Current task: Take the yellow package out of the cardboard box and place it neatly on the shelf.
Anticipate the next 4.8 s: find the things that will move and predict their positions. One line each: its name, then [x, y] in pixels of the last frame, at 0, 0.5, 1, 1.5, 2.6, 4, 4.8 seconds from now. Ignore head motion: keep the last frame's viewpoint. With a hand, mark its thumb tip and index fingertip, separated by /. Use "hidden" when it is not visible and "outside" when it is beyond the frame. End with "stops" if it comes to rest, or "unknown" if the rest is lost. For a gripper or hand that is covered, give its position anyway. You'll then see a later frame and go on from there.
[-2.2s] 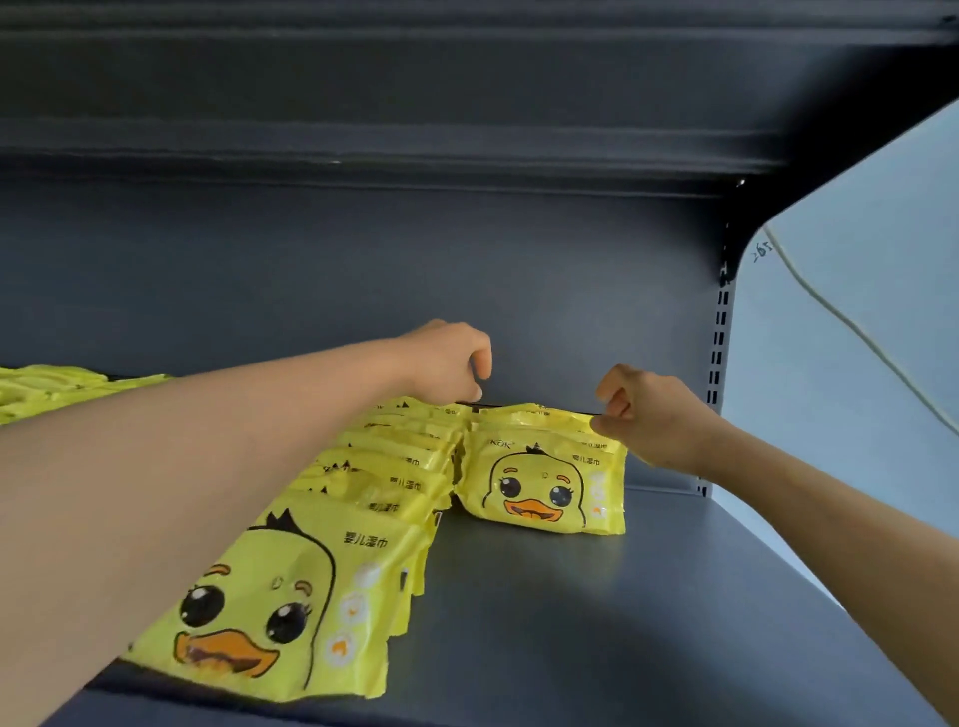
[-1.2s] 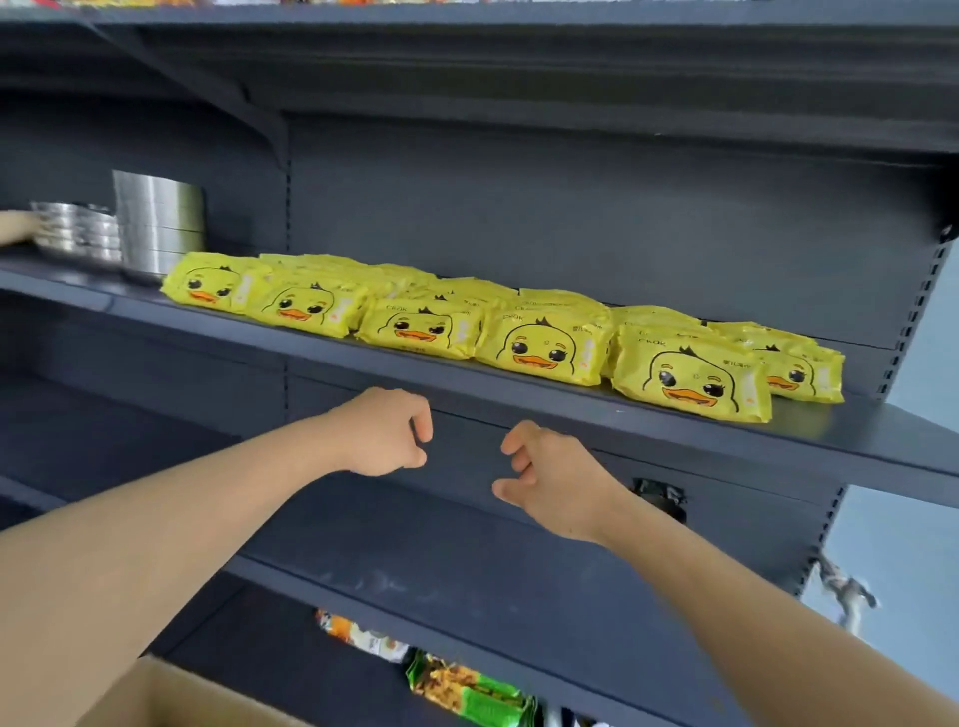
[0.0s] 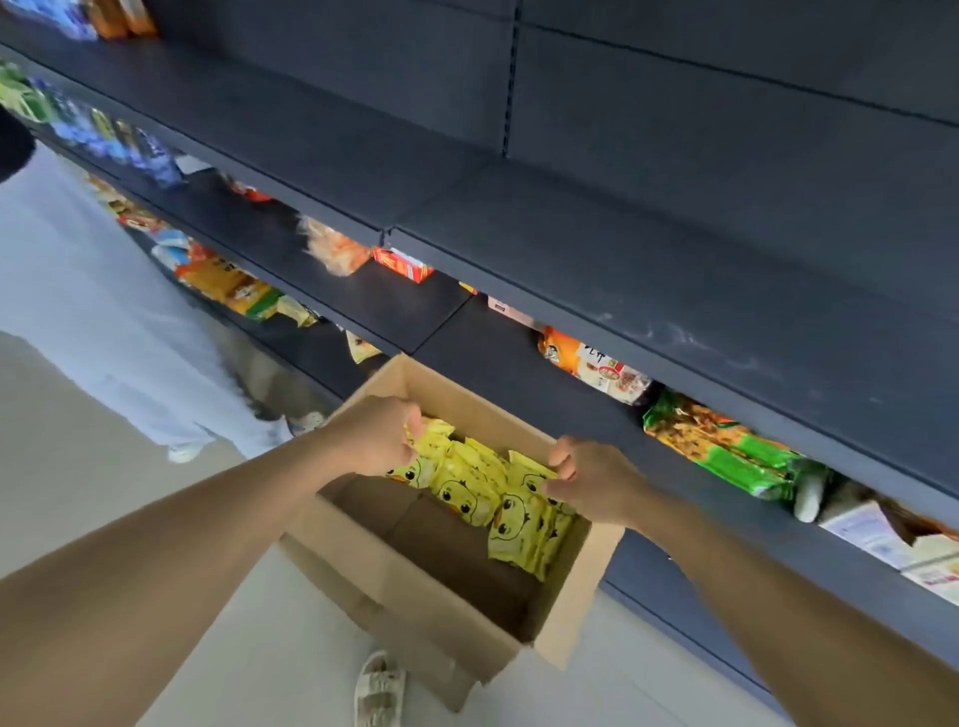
yellow duck wipes pack: [415, 468] [415, 468] [415, 468] [400, 482] [451, 351] hidden hidden
yellow duck wipes pack: [465, 496] [465, 496] [465, 496] [459, 502] [571, 407] hidden hidden
left hand: [414, 451]/[418, 435] [380, 455]/[382, 442] [400, 460]/[407, 432] [405, 473]/[401, 463] [459, 308]/[438, 316] unknown
right hand: [536, 479]/[546, 456] [465, 488]/[480, 475] [467, 489]/[480, 472] [453, 499]/[478, 490] [584, 375]/[613, 380] unknown

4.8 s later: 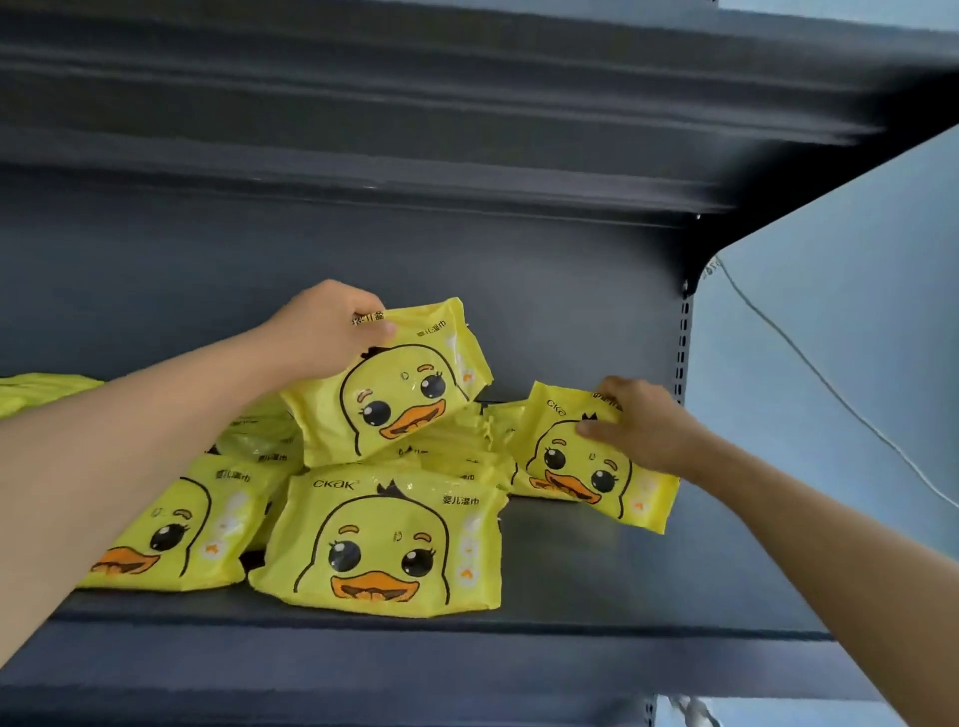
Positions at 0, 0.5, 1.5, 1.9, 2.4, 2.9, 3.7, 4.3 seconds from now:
yellow duck wipes pack: [393, 385] [454, 352] [579, 496] stops
yellow duck wipes pack: [592, 457] [563, 472] [575, 437] hidden hidden hidden hidden hidden
left hand: [397, 321]/[389, 344] [448, 299]/[439, 322] [543, 412]/[548, 406] [417, 413]/[418, 385] outside unknown
right hand: [571, 423]/[590, 414] [539, 452]/[553, 409] [640, 442]/[646, 415] [530, 414]/[535, 380] outside unknown

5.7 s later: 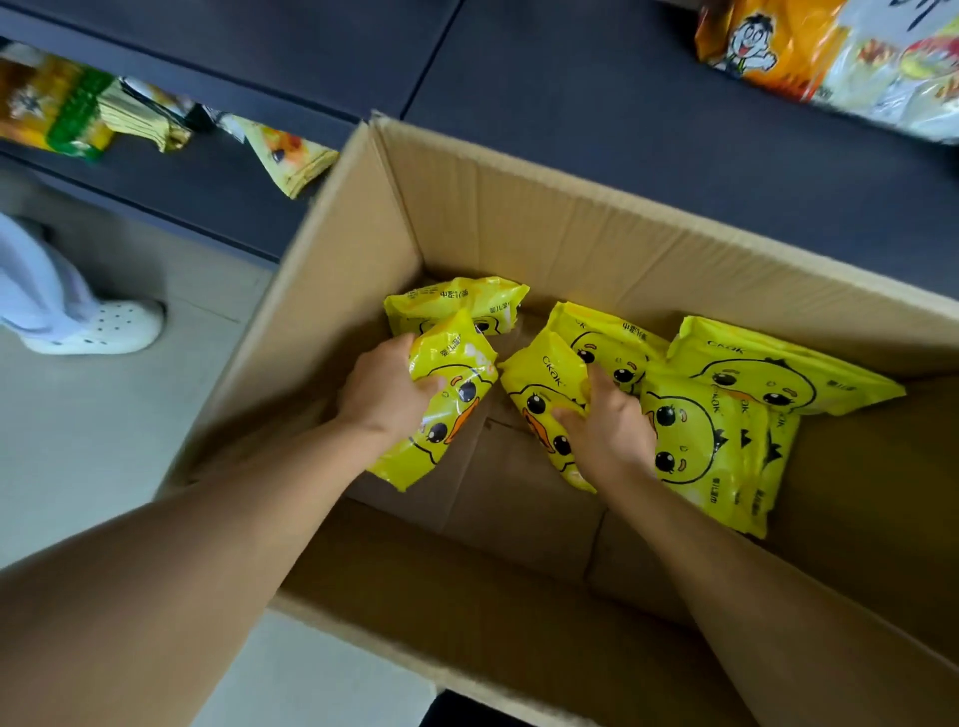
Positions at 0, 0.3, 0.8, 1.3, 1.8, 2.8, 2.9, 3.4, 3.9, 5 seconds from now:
yellow duck wipes pack: [435, 399] [421, 368] hidden hidden hidden hidden hidden hidden hidden hidden
yellow duck wipes pack: [553, 406] [647, 389] hidden hidden hidden hidden hidden hidden hidden hidden
left hand: [447, 377]/[426, 357] [431, 297]/[412, 298] unknown
right hand: [560, 400]/[588, 367] [655, 351]/[707, 298] unknown

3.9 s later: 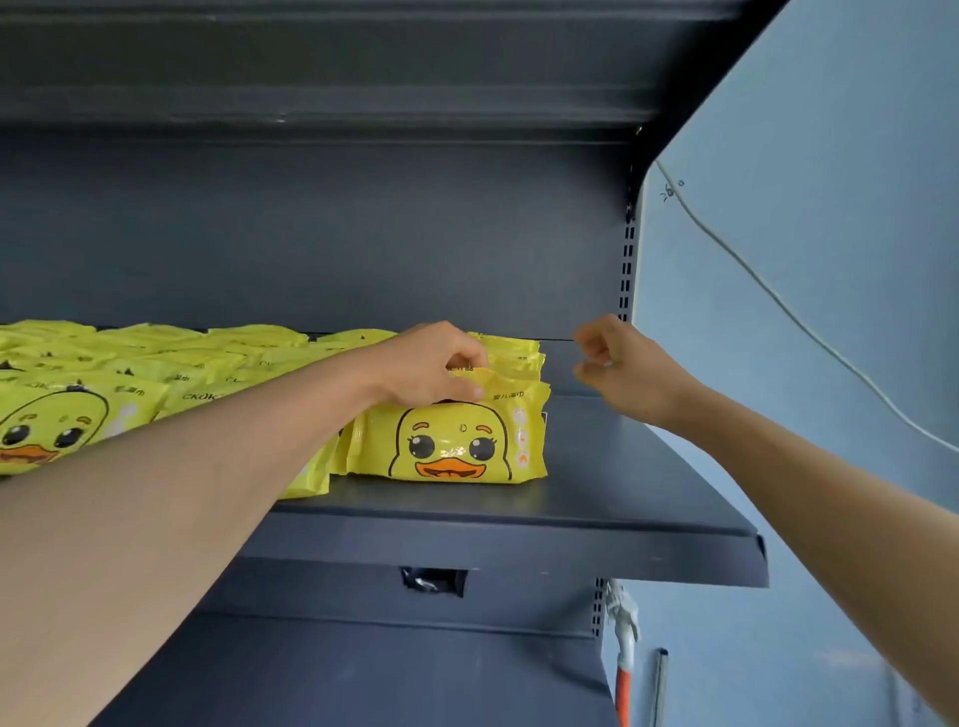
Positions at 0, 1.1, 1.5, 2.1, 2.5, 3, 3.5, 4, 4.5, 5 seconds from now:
left hand: [485, 395]/[479, 391] outside outside outside outside outside outside outside outside outside
right hand: [579, 360]/[576, 336] outside outside outside outside outside outside outside outside outside

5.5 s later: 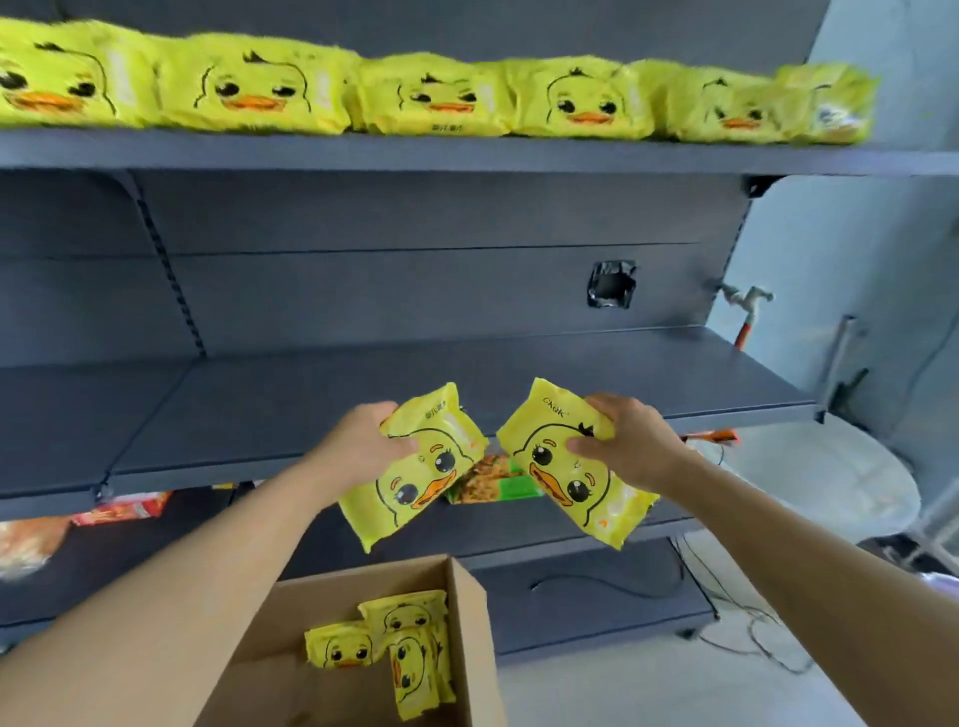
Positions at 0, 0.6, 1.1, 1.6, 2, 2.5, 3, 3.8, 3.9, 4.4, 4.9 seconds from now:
yellow duck wipes pack: [412, 468] [813, 274] [851, 100] outside [765, 1] [755, 18] [798, 65] [744, 134] [744, 134] [744, 134] hidden
yellow duck wipes pack: [577, 463] outside outside outside [890, 57] [807, 94] [824, 96] hidden hidden hidden hidden
left hand: [417, 444]/[418, 437] [898, 222]/[885, 222] [926, 44]/[910, 46] outside outside outside [849, 37]/[850, 34] [799, 40]/[795, 22] [797, 31]/[791, 12] [791, 8]/outside [646, 206]/[615, 187]
right hand: [565, 440]/[571, 428] outside outside outside [851, 59]/[848, 47] [766, 101]/[763, 74] [850, 64]/[848, 57] [836, 59]/[833, 49] [836, 47]/[833, 35] [829, 3]/outside [693, 234]/[658, 206]

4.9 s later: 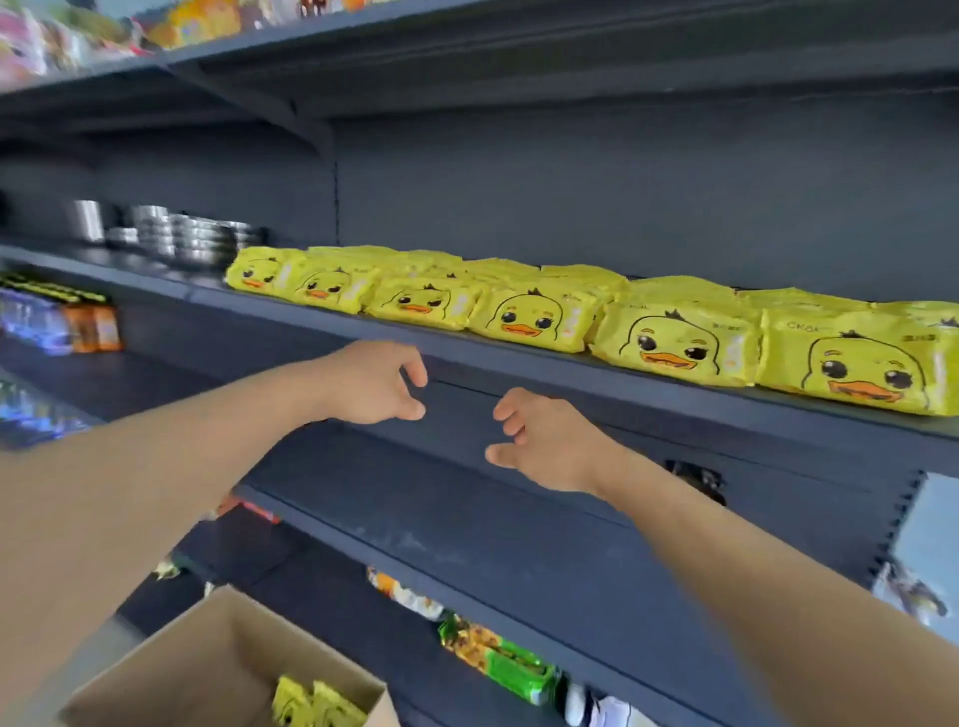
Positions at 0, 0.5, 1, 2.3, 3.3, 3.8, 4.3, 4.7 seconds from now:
yellow duck wipes pack: [291, 703] [291, 703] [291, 703] [291, 703] outside [234, 662] [266, 516] [342, 482]
yellow duck wipes pack: [337, 708] [337, 708] [337, 708] [337, 708] outside [277, 685] [313, 565] [428, 561]
left hand: [425, 410]/[425, 388] [245, 577]/[246, 559] [221, 629]/[220, 617] [251, 719]/[267, 694] outside [249, 634]/[234, 649] [283, 481]/[265, 494] [360, 429]/[343, 449]
right hand: [484, 447]/[494, 413] [308, 578]/[320, 544] [293, 613]/[305, 595] outside/[354, 694] outside [290, 664]/[309, 669] [328, 537]/[344, 551] [448, 520]/[457, 549]

